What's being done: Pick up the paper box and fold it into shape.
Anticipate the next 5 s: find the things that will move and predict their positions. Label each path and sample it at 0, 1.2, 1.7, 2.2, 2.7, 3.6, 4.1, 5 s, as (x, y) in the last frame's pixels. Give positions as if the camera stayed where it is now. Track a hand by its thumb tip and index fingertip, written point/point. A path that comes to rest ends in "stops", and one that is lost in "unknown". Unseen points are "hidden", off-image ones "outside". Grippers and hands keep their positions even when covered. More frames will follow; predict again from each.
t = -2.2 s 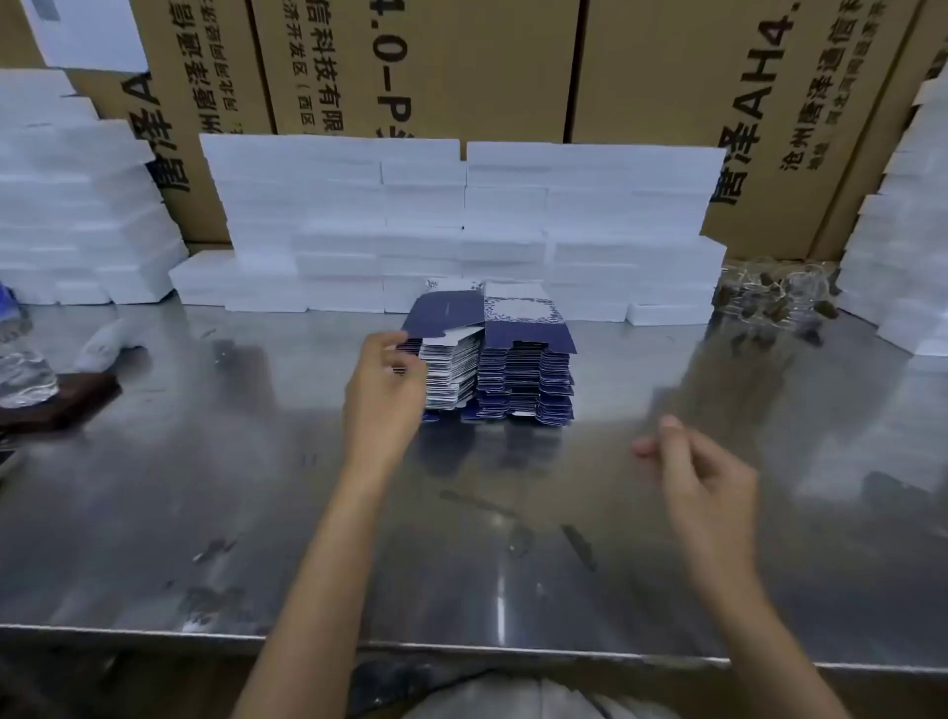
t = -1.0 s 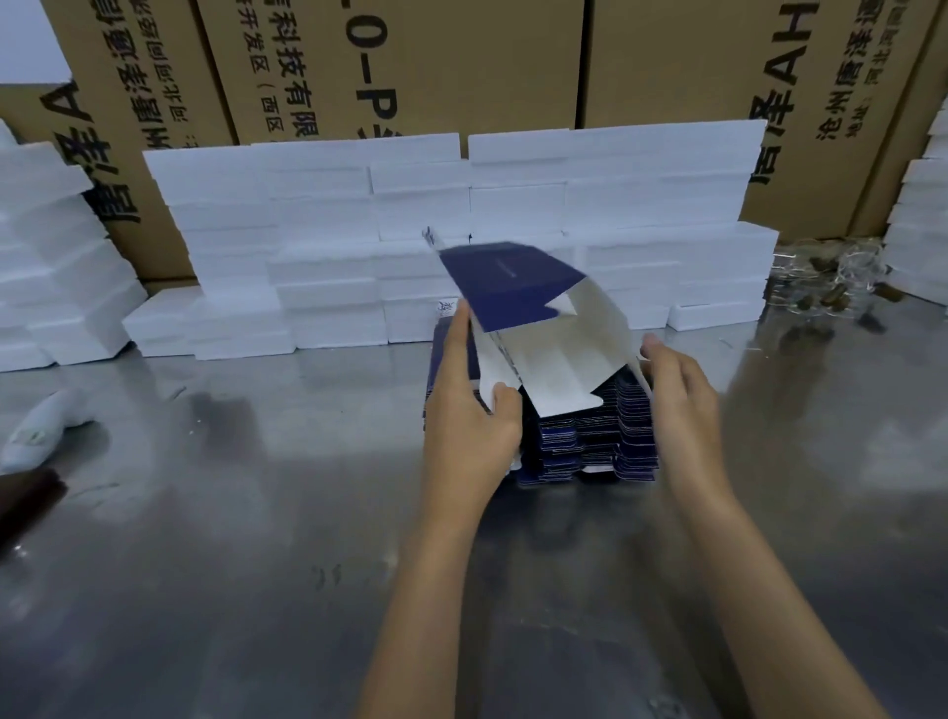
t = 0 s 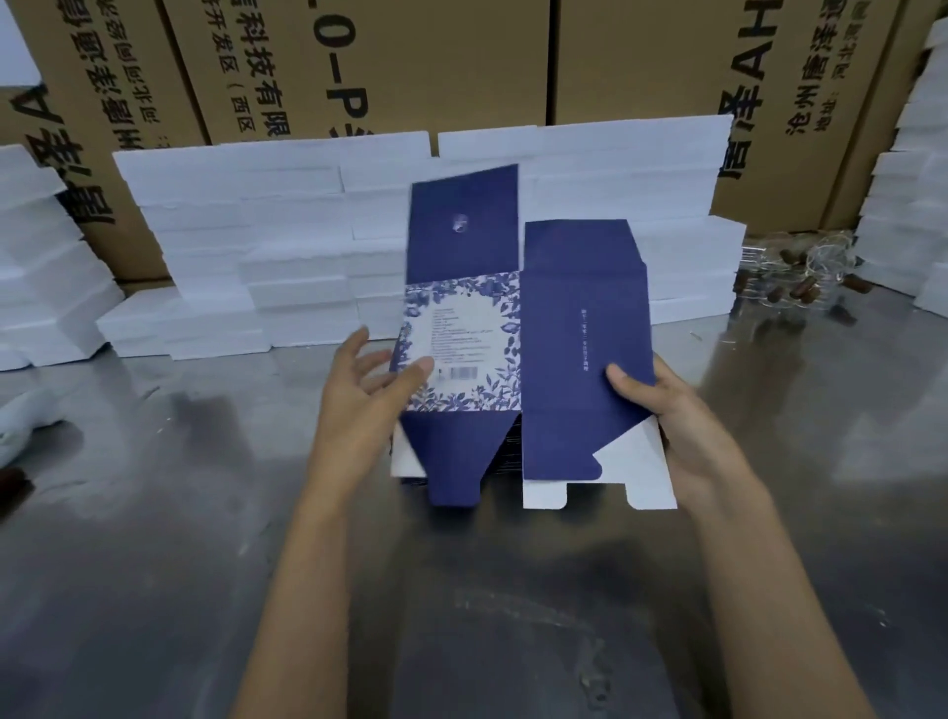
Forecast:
navy floral paper box: (524, 341) (505, 403) (454, 492) (428, 536) (408, 532) (394, 530) stops
left hand: (423, 364)/(385, 330) (387, 378)/(367, 346) (379, 473)/(318, 415) (335, 450)/(352, 428) (333, 463)/(342, 440) (321, 467)/(331, 439) stops
right hand: (605, 371)/(595, 344) (684, 362)/(599, 357) (601, 472)/(533, 460) (518, 493)/(474, 484) (456, 559)/(456, 497) (472, 554)/(522, 565) (463, 545)/(527, 556) (457, 510)/(451, 454)

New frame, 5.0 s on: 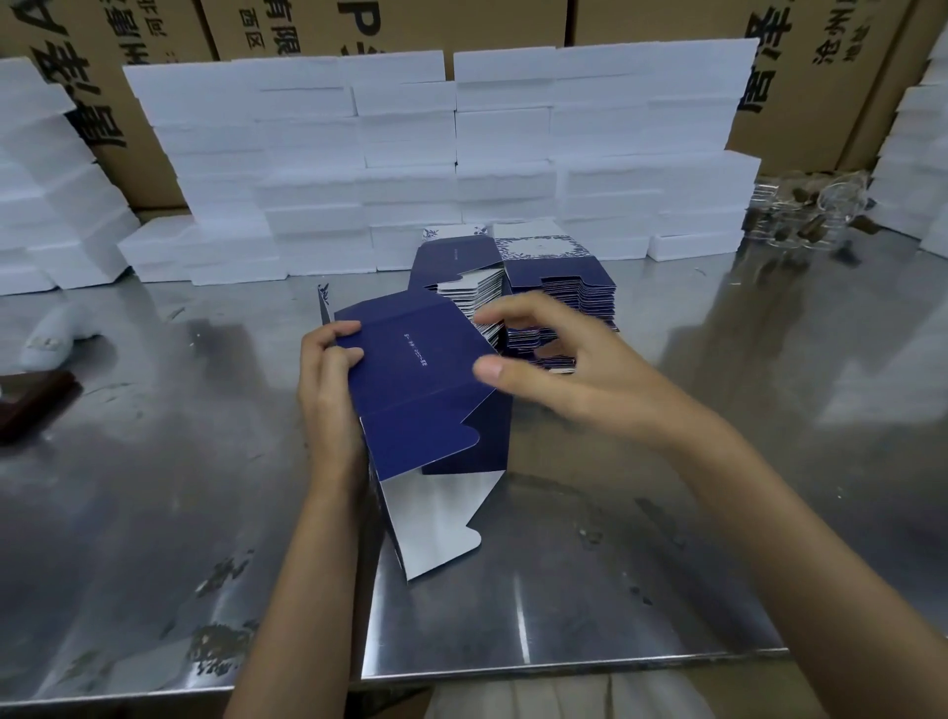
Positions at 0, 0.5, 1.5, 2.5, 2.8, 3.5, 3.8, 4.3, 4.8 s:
navy floral paper box: (422, 408) (418, 412) (417, 407) (381, 396) (392, 424) (379, 391) (392, 401) (398, 397) (399, 394)
left hand: (352, 356)/(360, 331) (441, 404)/(420, 350) (422, 417)/(415, 387) (338, 410)/(317, 382) (362, 473)/(285, 441) (445, 472)/(253, 423) (426, 455)/(327, 377) (425, 404)/(421, 378) (437, 381)/(427, 372)
right hand: (482, 372)/(475, 334) (446, 426)/(441, 369) (449, 405)/(442, 382) (516, 358)/(465, 392) (491, 380)/(455, 384) (468, 380)/(422, 320) (431, 433)/(401, 375) (477, 408)/(446, 354) (452, 387)/(441, 364)

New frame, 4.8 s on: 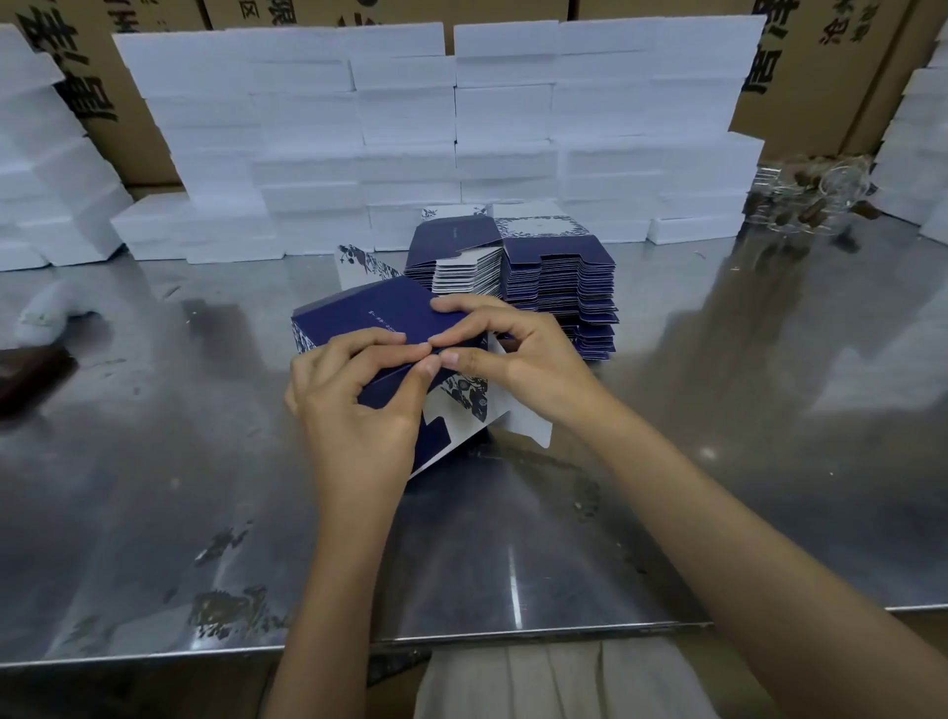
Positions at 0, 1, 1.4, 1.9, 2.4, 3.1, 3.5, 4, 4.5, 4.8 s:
navy floral paper box: (397, 368) (398, 370) (398, 357) (395, 354) (394, 357) (379, 366) (395, 344) (541, 358) stops
left hand: (436, 354)/(426, 344) (388, 373)/(395, 349) (469, 428)/(427, 370) (424, 410)/(415, 348) (396, 403)/(385, 338) (316, 344)/(296, 336) (386, 340)/(301, 304) (451, 320)/(424, 281) (512, 308)/(469, 346) (494, 299)/(458, 334)
right hand: (450, 362)/(439, 339) (478, 337)/(470, 318) (513, 367)/(486, 335) (448, 395)/(451, 339) (429, 370)/(447, 336) (443, 352)/(450, 341) (482, 314)/(457, 322) (644, 257)/(606, 266) (567, 327)/(587, 287) (569, 327)/(580, 290)

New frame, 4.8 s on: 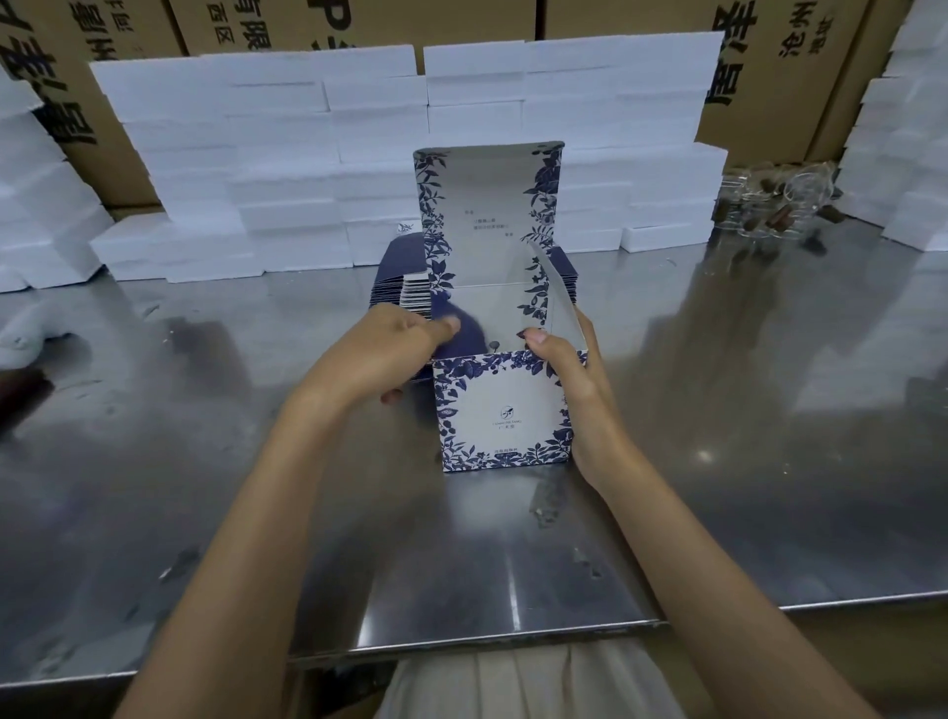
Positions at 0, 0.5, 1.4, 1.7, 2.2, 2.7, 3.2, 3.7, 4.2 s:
navy floral paper box: (502, 368) (503, 368) (496, 361) (506, 362) (508, 360) (510, 364) (516, 360) (522, 376) (526, 377)
left hand: (455, 312)/(418, 348) (448, 295)/(430, 327) (451, 292)/(455, 269) (455, 302)/(468, 278) (462, 294)/(471, 281) (465, 299)/(473, 286) (466, 289)/(430, 243) (462, 293)/(461, 289) (499, 292)/(498, 291)
right hand: (523, 338)/(540, 301) (525, 343)/(539, 303) (607, 268)/(563, 281) (547, 312)/(592, 351) (544, 303)/(596, 320) (536, 282)/(594, 311) (569, 258)/(571, 267) (537, 287)/(563, 283) (504, 287)/(508, 289)

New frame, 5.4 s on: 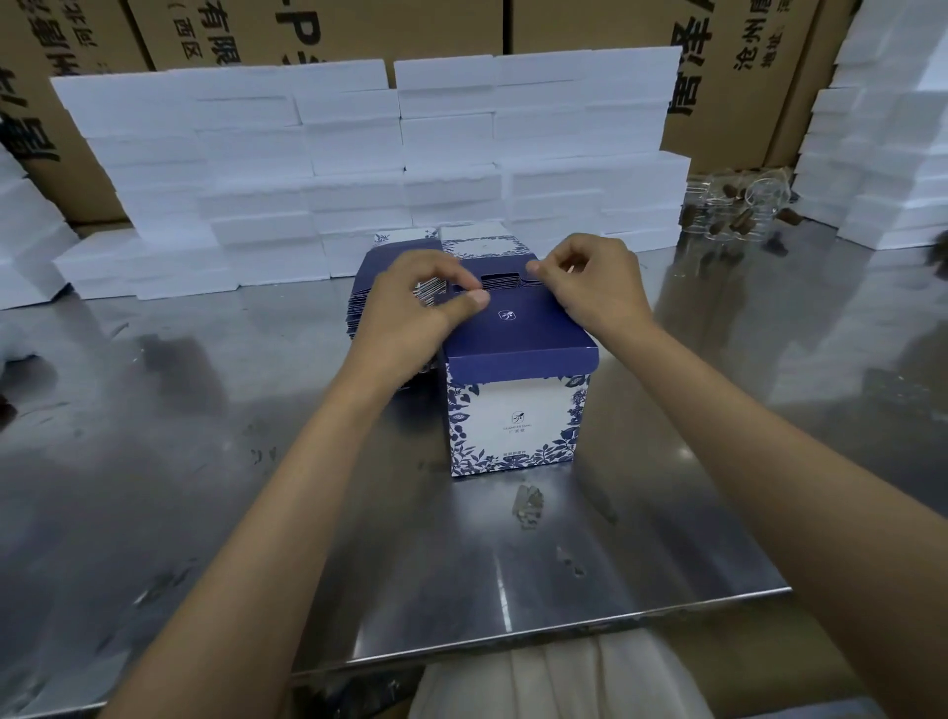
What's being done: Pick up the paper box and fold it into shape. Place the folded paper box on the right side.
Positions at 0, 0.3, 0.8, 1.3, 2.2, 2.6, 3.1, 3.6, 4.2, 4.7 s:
navy floral paper box: (517, 379) (518, 390) (515, 391) (514, 384) (562, 383) (680, 334) (708, 255) (689, 222) (698, 218) (682, 220)
left hand: (485, 294)/(478, 287) (514, 370)/(511, 337) (513, 372)/(508, 349) (492, 373)/(496, 351) (526, 371)/(526, 344) (665, 320)/(667, 299) (695, 239)/(701, 229) (677, 208)/(685, 198) (679, 220)/(652, 200) (598, 210)/(608, 191)
right hand: (531, 264)/(543, 278) (518, 327)/(530, 338) (521, 381)/(523, 361) (527, 377)/(525, 355) (613, 359)/(611, 340) (673, 363)/(694, 293) (673, 276)/(718, 225) (668, 242)/(699, 193) (656, 268)/(690, 213) (570, 252)/(574, 213)

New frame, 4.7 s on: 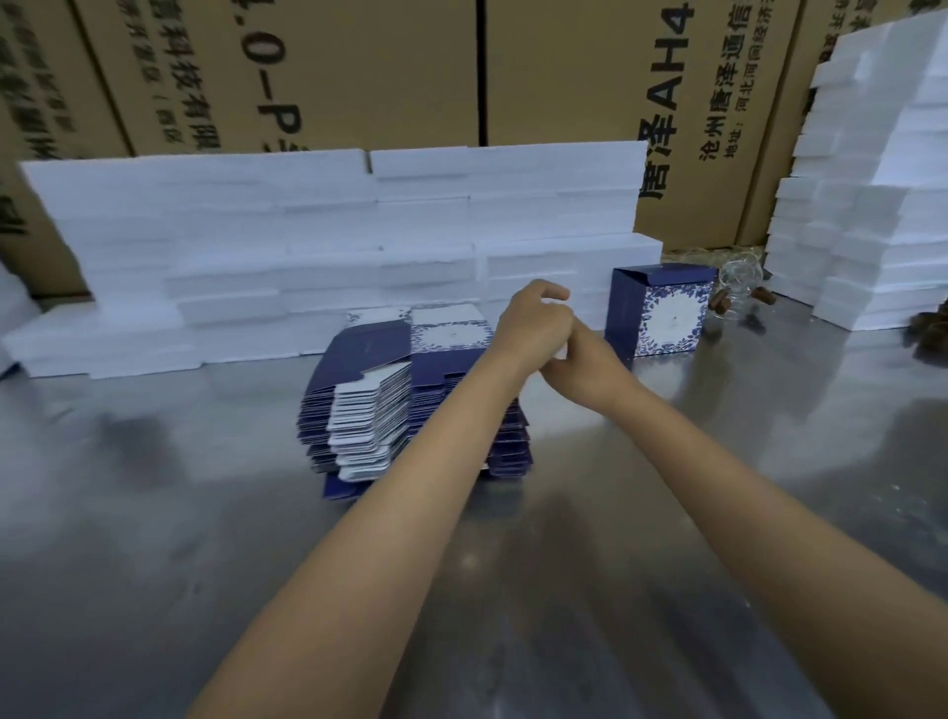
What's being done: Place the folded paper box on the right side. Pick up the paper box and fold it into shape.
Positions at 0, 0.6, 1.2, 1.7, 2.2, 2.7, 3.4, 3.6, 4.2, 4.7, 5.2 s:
navy floral paper box: (410, 341) (410, 342) (396, 335) (445, 280) (429, 278) (437, 311) (430, 307) (429, 307) (431, 328) (420, 332) (420, 338)
left hand: (561, 313)/(572, 292) (373, 363)/(305, 364) (366, 373)/(319, 310) (393, 411)/(427, 331) (342, 322)/(330, 290) (344, 304)/(347, 291) (303, 283)/(326, 301) (301, 289)/(311, 296) (414, 328)/(420, 272) (387, 285)/(393, 272) (389, 313)/(388, 290)
right hand: (535, 351)/(539, 308) (442, 361)/(463, 357) (454, 322)/(465, 347) (492, 327)/(476, 326) (488, 322)/(470, 322) (504, 310)/(482, 323) (511, 292)/(488, 295) (513, 315)/(491, 308) (494, 268)/(451, 300) (422, 330)/(444, 304) (450, 387)/(488, 394)

